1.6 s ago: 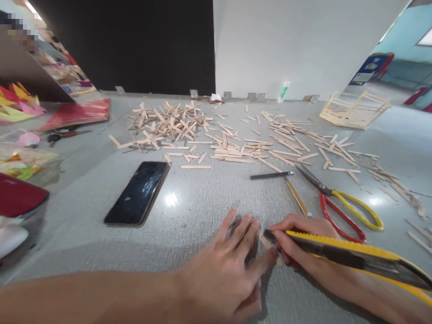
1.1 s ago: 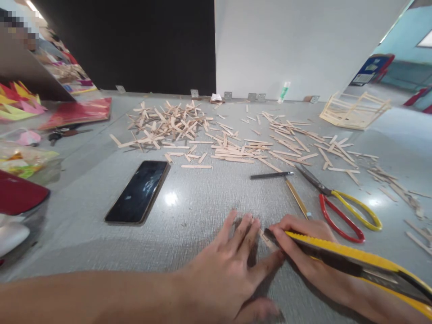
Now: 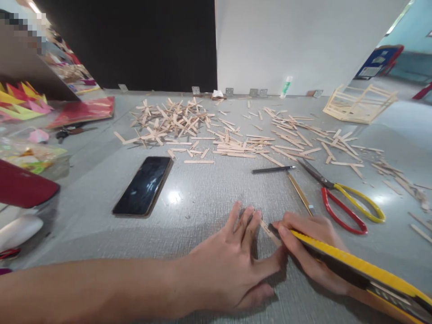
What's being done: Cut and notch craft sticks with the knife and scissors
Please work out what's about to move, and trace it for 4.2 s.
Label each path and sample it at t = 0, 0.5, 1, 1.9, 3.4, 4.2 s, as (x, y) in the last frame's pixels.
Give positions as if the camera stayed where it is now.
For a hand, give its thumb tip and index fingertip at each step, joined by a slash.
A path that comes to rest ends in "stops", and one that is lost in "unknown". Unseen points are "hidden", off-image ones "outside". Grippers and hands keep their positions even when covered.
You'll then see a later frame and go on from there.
large yellow utility knife: (351, 267) (353, 266) (356, 236) (354, 242) (359, 250) (356, 248)
left hand: (272, 293)/(287, 244) (268, 284)/(288, 243) (266, 285)/(283, 245) stops
right hand: (277, 229)/(292, 249) (279, 229)/(294, 250) (273, 218)/(285, 232) (274, 217)/(286, 235) (274, 218)/(289, 240) (272, 217)/(286, 239)

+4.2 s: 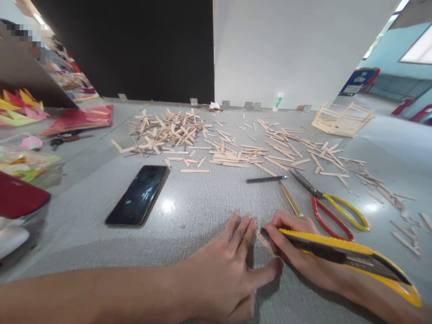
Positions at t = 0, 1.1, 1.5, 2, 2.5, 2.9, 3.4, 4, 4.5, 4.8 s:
large yellow utility knife: (341, 254) (342, 255) (345, 264) (347, 257) (342, 256) (341, 257) (340, 257) (342, 271) (350, 258) (343, 260)
right hand: (265, 225)/(278, 247) (266, 226)/(282, 247) (267, 231)/(285, 251) (270, 228)/(286, 252) (266, 229)/(275, 245) (264, 228)/(276, 245) (264, 229)/(279, 248) (264, 235)/(282, 252) (268, 231)/(284, 251) (264, 230)/(277, 247)

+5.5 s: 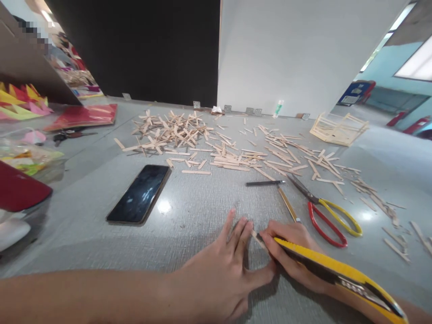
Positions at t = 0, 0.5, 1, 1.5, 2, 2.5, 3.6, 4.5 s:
large yellow utility knife: (333, 273) (336, 271) (332, 256) (327, 254) (329, 256) (329, 255) (330, 263) (332, 266)

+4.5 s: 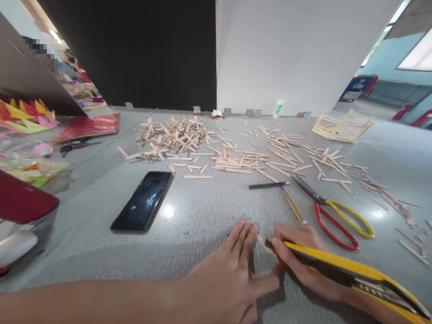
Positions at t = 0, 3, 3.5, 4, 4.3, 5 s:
large yellow utility knife: (344, 273) (294, 210) stops
wooden craft stick: (267, 248) (247, 244) (242, 251) (244, 236) (249, 236) (254, 245)
slim gold craft knife: (294, 206) (294, 206) (304, 215) (304, 232) (302, 205) (275, 253)
left hand: (258, 301)/(276, 271) (245, 226)/(252, 211) (248, 232)/(244, 226) (235, 224)/(232, 235) (237, 232)/(236, 240) (242, 239)/(233, 254)

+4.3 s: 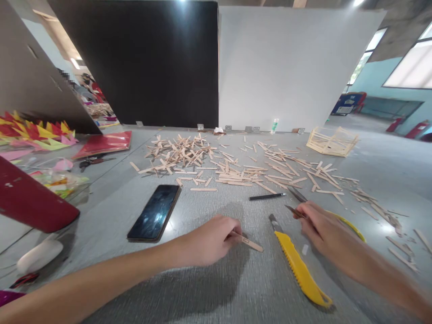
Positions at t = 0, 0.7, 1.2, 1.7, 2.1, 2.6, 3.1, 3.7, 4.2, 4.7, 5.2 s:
wooden craft stick: (250, 243) (255, 251) (255, 251) (253, 245) (253, 244) (253, 241) (251, 239) (251, 241) (249, 238) (253, 228) (263, 240)
slim gold craft knife: (296, 213) (274, 258) (270, 257) (263, 253) (261, 248) (257, 247) (255, 247) hidden hidden (265, 233) (266, 258)
left hand: (239, 239)/(238, 247) (244, 245)/(236, 259) (243, 246)/(236, 260) (241, 248)/(235, 259) (242, 245)/(240, 259) (241, 244)/(238, 259) (240, 245)/(237, 260) (237, 249)/(238, 262) (237, 247)/(237, 262) (246, 239)/(245, 254) (246, 251)/(247, 271)
right hand: (300, 222)/(295, 226) (299, 262)/(268, 251) (299, 267)/(268, 247) (286, 257)/(265, 243) (285, 252)/(272, 250) (280, 243)/(273, 249) (277, 244)/(269, 250) (277, 247)/(267, 248) (275, 248)/(267, 248) (281, 237)/(268, 234) (265, 257)/(274, 287)

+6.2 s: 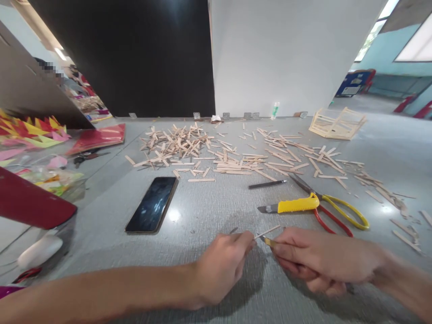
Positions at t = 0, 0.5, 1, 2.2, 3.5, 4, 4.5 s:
wooden craft stick: (267, 232) (262, 228) (266, 229) (251, 205) (261, 213) stops
slim gold craft knife: (271, 244) (263, 241) (262, 244) (274, 219) (268, 228) (266, 229) (267, 233)
left hand: (247, 244)/(246, 261) (246, 243)/(245, 259) (248, 242)/(246, 260) (250, 225)/(251, 222) (250, 233)/(250, 243) (246, 229)/(247, 241) (247, 233)/(250, 244)
right hand: (265, 253)/(286, 274) (256, 247)/(273, 263) (255, 252)/(260, 275) (286, 235)/(266, 221) (268, 233)/(279, 251) (257, 238)/(268, 252) (257, 251)/(257, 261)

